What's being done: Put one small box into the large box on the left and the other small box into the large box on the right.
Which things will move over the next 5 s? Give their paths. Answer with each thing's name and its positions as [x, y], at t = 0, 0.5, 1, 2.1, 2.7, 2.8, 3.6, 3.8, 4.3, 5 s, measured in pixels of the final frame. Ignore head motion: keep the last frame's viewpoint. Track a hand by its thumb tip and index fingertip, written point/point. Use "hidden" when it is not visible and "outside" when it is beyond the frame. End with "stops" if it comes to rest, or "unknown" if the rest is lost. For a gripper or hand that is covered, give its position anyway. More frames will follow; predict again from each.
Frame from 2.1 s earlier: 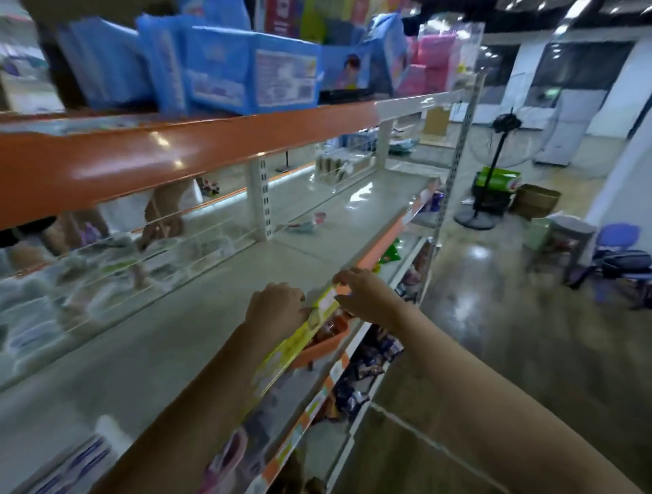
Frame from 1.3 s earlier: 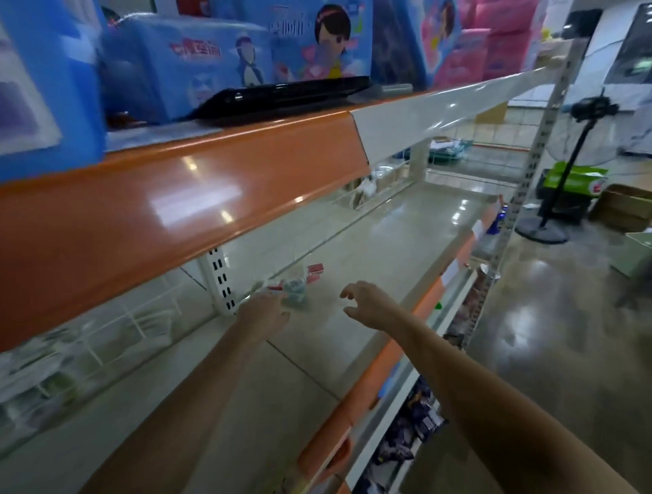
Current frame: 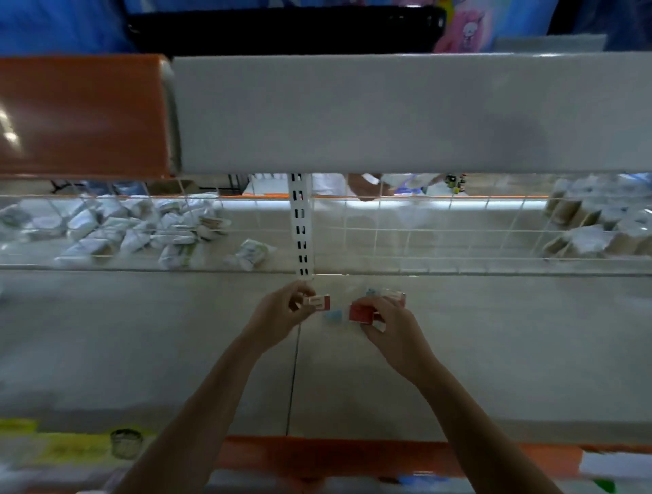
small red and white eraser box: [319, 303] [144, 380] outside outside outside outside outside outside outside hidden
small red and white eraser box: [362, 314] [194, 371] outside outside outside outside outside outside outside hidden
left hand: [314, 307]/[314, 297] [143, 387]/[142, 367] outside outside outside outside outside outside outside [151, 423]/[186, 390]
right hand: [358, 323]/[353, 304] [188, 379]/[174, 368] outside outside outside outside outside outside outside [176, 449]/[209, 422]

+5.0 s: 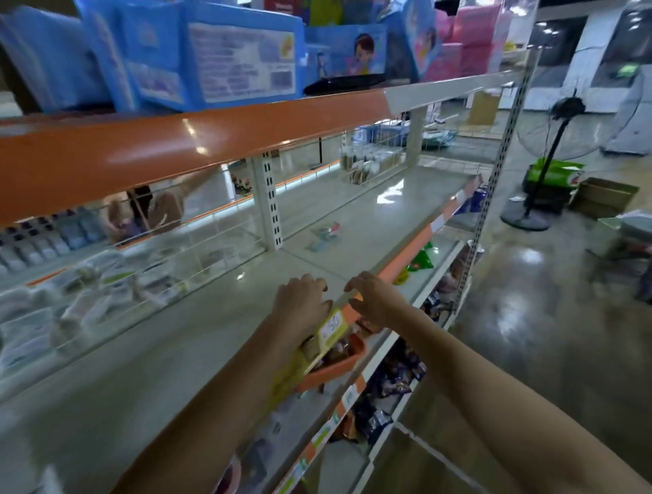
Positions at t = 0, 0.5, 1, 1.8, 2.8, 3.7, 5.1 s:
small light blue eraser box: [317, 245] [323, 241] [328, 237] [346, 249] [258, 420] outside outside
small light blue eraser box: hidden [339, 234] [337, 236] [353, 241] [258, 393] outside outside
left hand: [331, 299]/[323, 286] [332, 248]/[325, 240] [328, 243]/[317, 243] [340, 261]/[332, 252] [255, 440]/[232, 418] outside outside
right hand: [350, 298]/[347, 286] [367, 243]/[363, 236] [340, 240]/[334, 235] [357, 246]/[350, 240] [257, 375]/[270, 378] outside outside

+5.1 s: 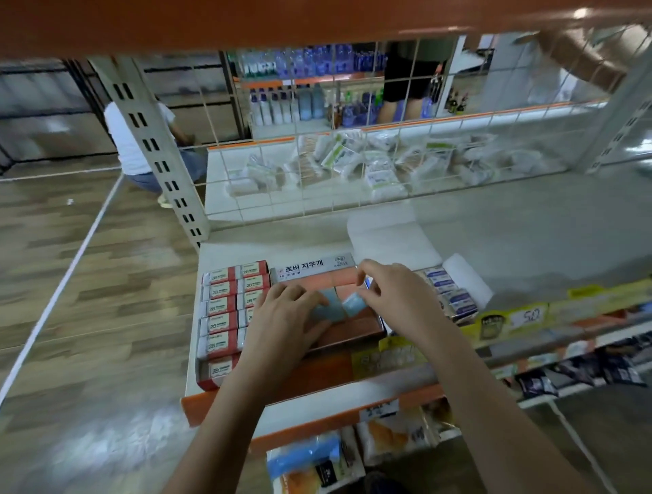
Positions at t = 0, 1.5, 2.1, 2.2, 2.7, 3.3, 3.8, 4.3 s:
left hand: [333, 314]/[330, 292] [553, 261]/[540, 239] outside outside outside outside/[641, 170] outside/[643, 171] outside
right hand: [356, 281]/[357, 276] [549, 268]/[544, 249] outside outside outside outside outside outside

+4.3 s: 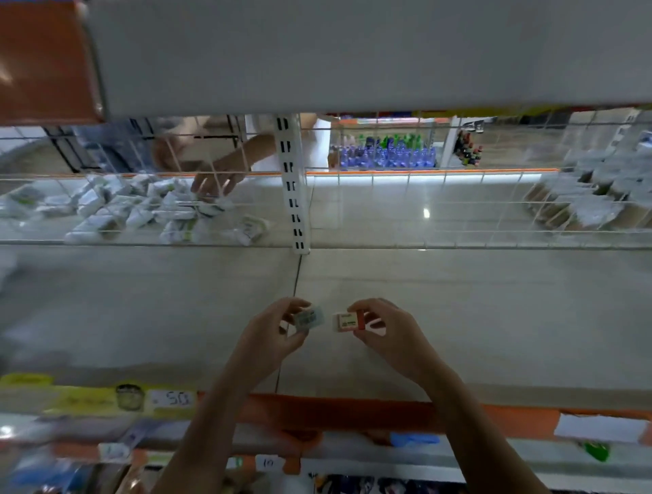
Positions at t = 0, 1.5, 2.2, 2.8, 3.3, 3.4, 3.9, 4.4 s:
small light blue eraser box: [308, 319] outside outside stops
small red and white eraser box: [350, 321] outside outside outside outside outside outside outside
left hand: [305, 331]/[310, 306] outside outside outside outside outside outside outside
right hand: [354, 332]/[346, 311] outside outside outside outside outside outside outside

